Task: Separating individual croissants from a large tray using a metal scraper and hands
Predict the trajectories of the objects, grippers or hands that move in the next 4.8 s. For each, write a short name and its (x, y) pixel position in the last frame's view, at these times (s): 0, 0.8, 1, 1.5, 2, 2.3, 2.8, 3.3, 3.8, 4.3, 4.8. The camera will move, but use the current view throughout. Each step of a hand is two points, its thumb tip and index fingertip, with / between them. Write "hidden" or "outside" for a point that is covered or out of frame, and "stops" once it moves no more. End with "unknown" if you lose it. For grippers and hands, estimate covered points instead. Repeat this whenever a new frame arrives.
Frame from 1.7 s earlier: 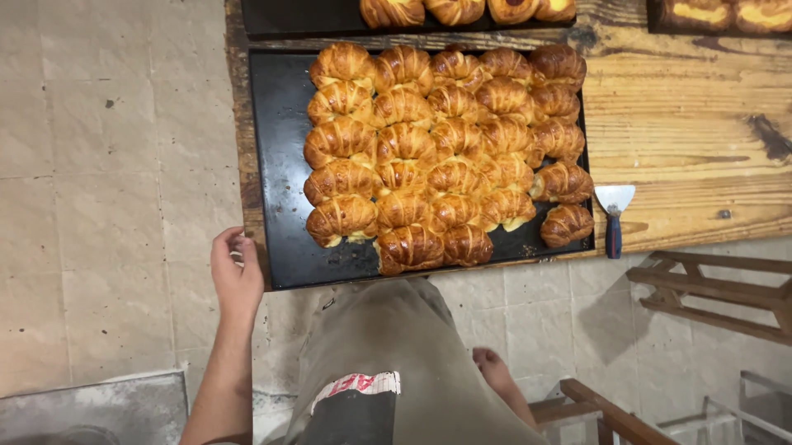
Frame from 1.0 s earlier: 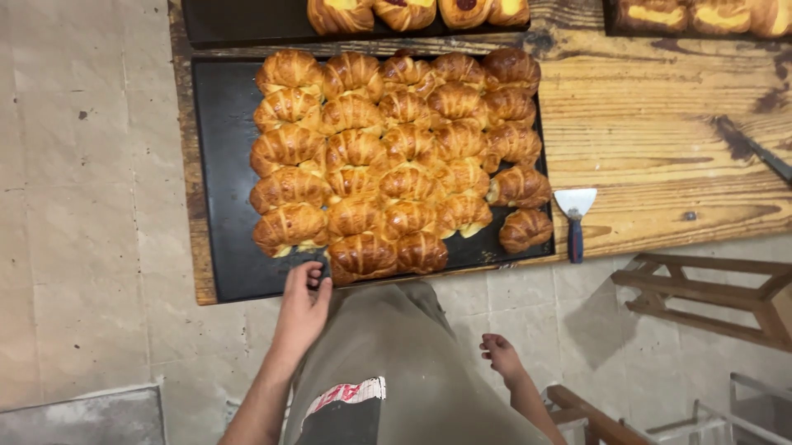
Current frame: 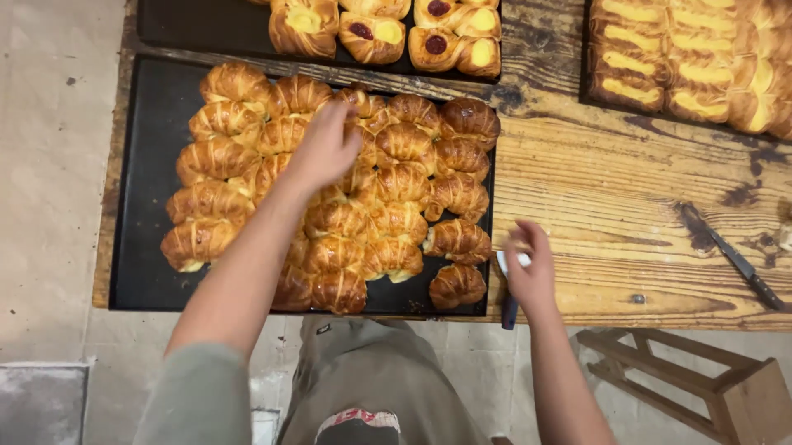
croissant with dark pointed tip: (363, 105) (371, 102) (374, 103) (376, 105) (403, 49) (411, 192) (442, 318) (477, 313) (490, 274) (482, 228) (470, 274)
left hand: (357, 137)/(358, 116) (346, 91)/(356, 79) (366, 105)/(361, 75) (358, 122)/(370, 91) (396, 59)/(403, 27) (401, 193)/(408, 160) (428, 323)/(427, 295) (475, 320)/(466, 292) (483, 297)/(465, 257) (478, 244)/(461, 209) (468, 294)/(455, 259)
right hand: (505, 244)/(517, 221) (388, 106)/(382, 86) (385, 118)/(384, 100) (385, 126)/(387, 104) (404, 73)/(418, 33) (484, 183)/(492, 147) (467, 309)/(484, 269) (515, 304)/(497, 292) (498, 282)/(507, 253) (485, 231)/(494, 211) (484, 276)/(490, 253)

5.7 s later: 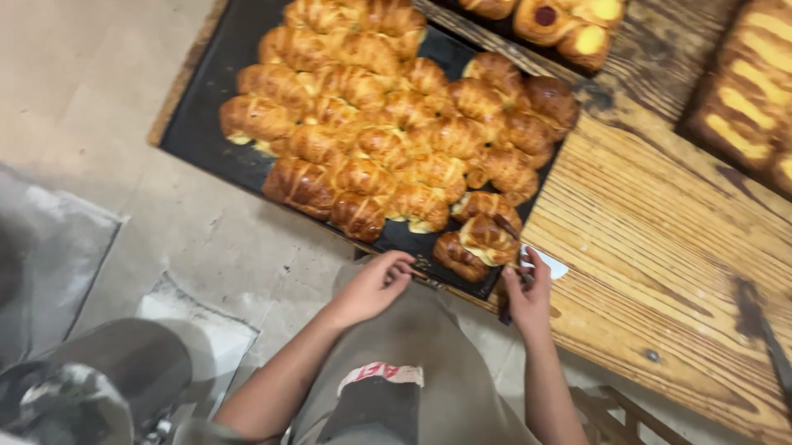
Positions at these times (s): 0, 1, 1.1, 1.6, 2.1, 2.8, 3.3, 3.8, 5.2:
left hand: (406, 277)/(413, 260) (387, 303)/(393, 289) (386, 308)/(392, 295) outside outside (350, 310)/(344, 302) (297, 286)/(293, 289) (289, 261)/(291, 263) (273, 251)/(274, 256)
right hand: (506, 271)/(528, 250) (555, 317)/(567, 306) (554, 316)/(566, 307) (559, 319)/(564, 307) (558, 318)/(564, 306) (553, 319)/(562, 307) (566, 240)/(571, 230) (522, 172)/(541, 176) (515, 149)/(519, 160)

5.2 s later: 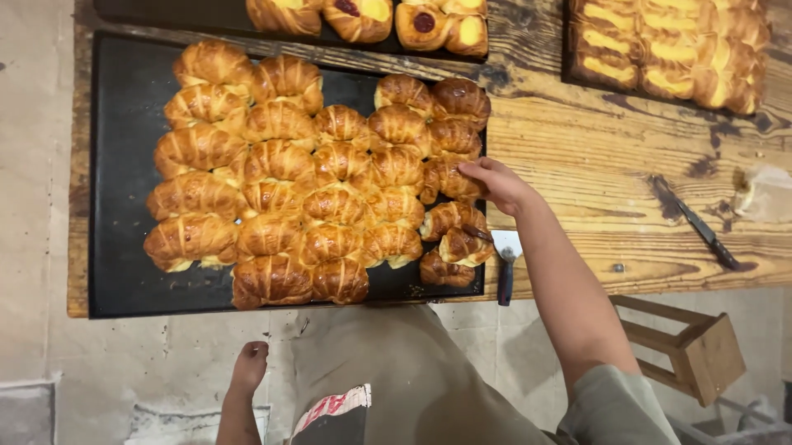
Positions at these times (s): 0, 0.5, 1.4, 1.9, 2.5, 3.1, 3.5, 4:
golden croissant with curled ends: (453, 178) (453, 178) (515, 162) (332, 236) (172, 281) (141, 287) (153, 307) (252, 251)
left hand: (263, 343)/(265, 346) (260, 345)/(262, 349) (276, 357)/(278, 357) (214, 347)/(213, 328) (172, 309)/(129, 269) (134, 308)/(94, 266) (147, 314)/(133, 275) (247, 268)/(232, 225)
right hand: (459, 166)/(464, 172) (459, 175)/(453, 160) (548, 164)/(517, 142) (355, 234)/(349, 200) (188, 301)/(195, 256) (175, 308)/(171, 261) (168, 325)/(175, 276) (267, 274)/(282, 225)

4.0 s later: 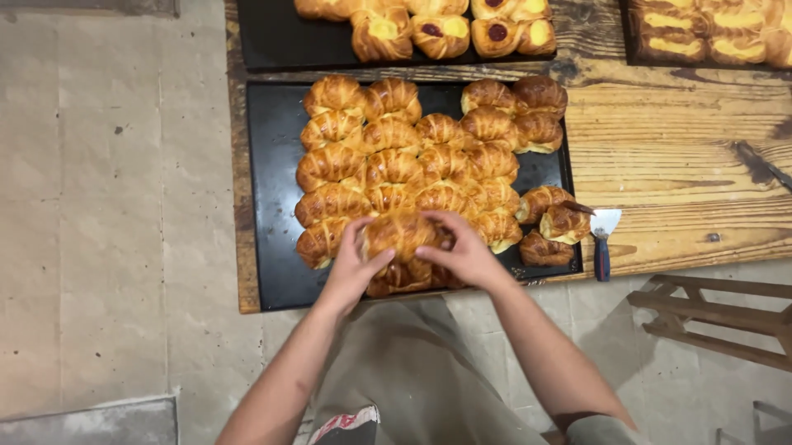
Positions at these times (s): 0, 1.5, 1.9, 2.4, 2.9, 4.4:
golden croissant with curled ends: (400, 237) (451, 85) (449, 86) stops
left hand: (400, 251)/(377, 219) (431, 110)/(432, 61) (426, 102)/(433, 63) (429, 84)/(415, 47) (335, 242)/(327, 227) (367, 282)/(362, 276)
right hand: (415, 255)/(420, 214) (468, 112)/(460, 69) (467, 107)/(460, 72) (492, 89)/(491, 61) (609, 208)/(609, 199) (559, 120)/(549, 139)

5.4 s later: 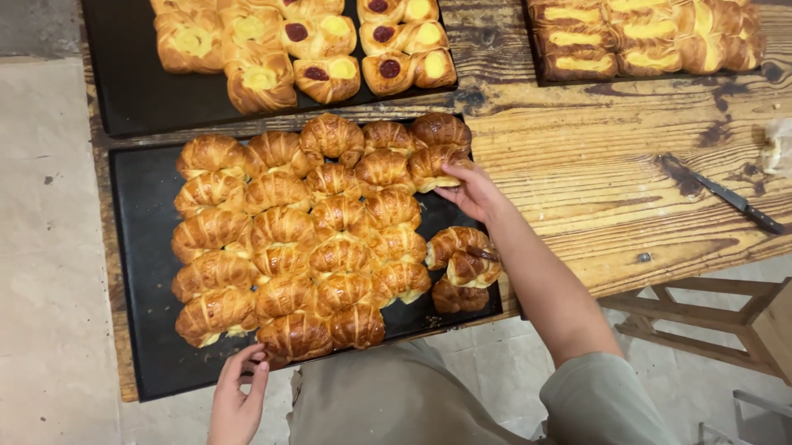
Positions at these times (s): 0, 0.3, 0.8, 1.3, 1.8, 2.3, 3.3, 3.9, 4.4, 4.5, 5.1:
oblong brown croissant: (436, 167) (435, 163) (439, 167) (420, 233) (227, 378) (205, 380) (225, 358) stops
left hand: (262, 361)/(263, 345) (259, 367)/(261, 351) (254, 373)/(256, 354) (248, 368)/(256, 343) (217, 393)/(179, 370) (197, 405)/(175, 374) (202, 380)/(190, 358) (253, 387)/(259, 364) (345, 390)/(349, 378) (355, 392)/(359, 381) (372, 379)/(370, 368)
right hand: (441, 168)/(447, 163) (449, 148)/(449, 155) (430, 156)/(435, 156) (420, 228)/(412, 215) (244, 395)/(245, 354) (233, 393)/(232, 354) (323, 366)/(320, 350) (408, 368)/(404, 358) (475, 332)/(469, 324) (487, 325)/(482, 317) (523, 305)/(518, 298)

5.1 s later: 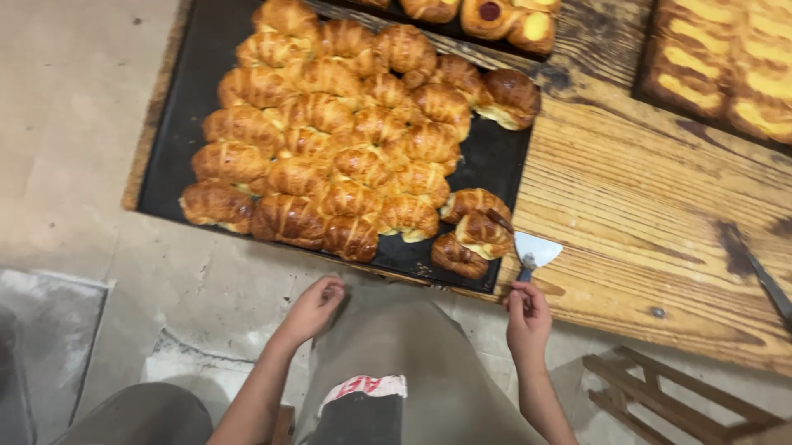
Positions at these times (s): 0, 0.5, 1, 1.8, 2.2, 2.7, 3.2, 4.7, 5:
oblong brown croissant: (217, 205) (217, 205) (217, 205) (217, 205) (217, 205) (217, 205) (217, 205) (238, 212) (240, 218)
left hand: (342, 293)/(345, 285) (341, 295)/(345, 292) (321, 293)/(324, 289) (256, 251)/(267, 239) (237, 240)/(249, 228) (242, 238)/(256, 228) (245, 232)/(259, 223) (201, 190)/(202, 185) (200, 183)/(210, 187)
right hand: (516, 293)/(514, 284) (500, 302)/(495, 297) (480, 294)/(476, 290) (353, 248)/(383, 243) (364, 239)/(390, 245) (326, 228)/(367, 234) (336, 230)/(383, 234) (340, 246)/(378, 249) (354, 253)/(390, 249)

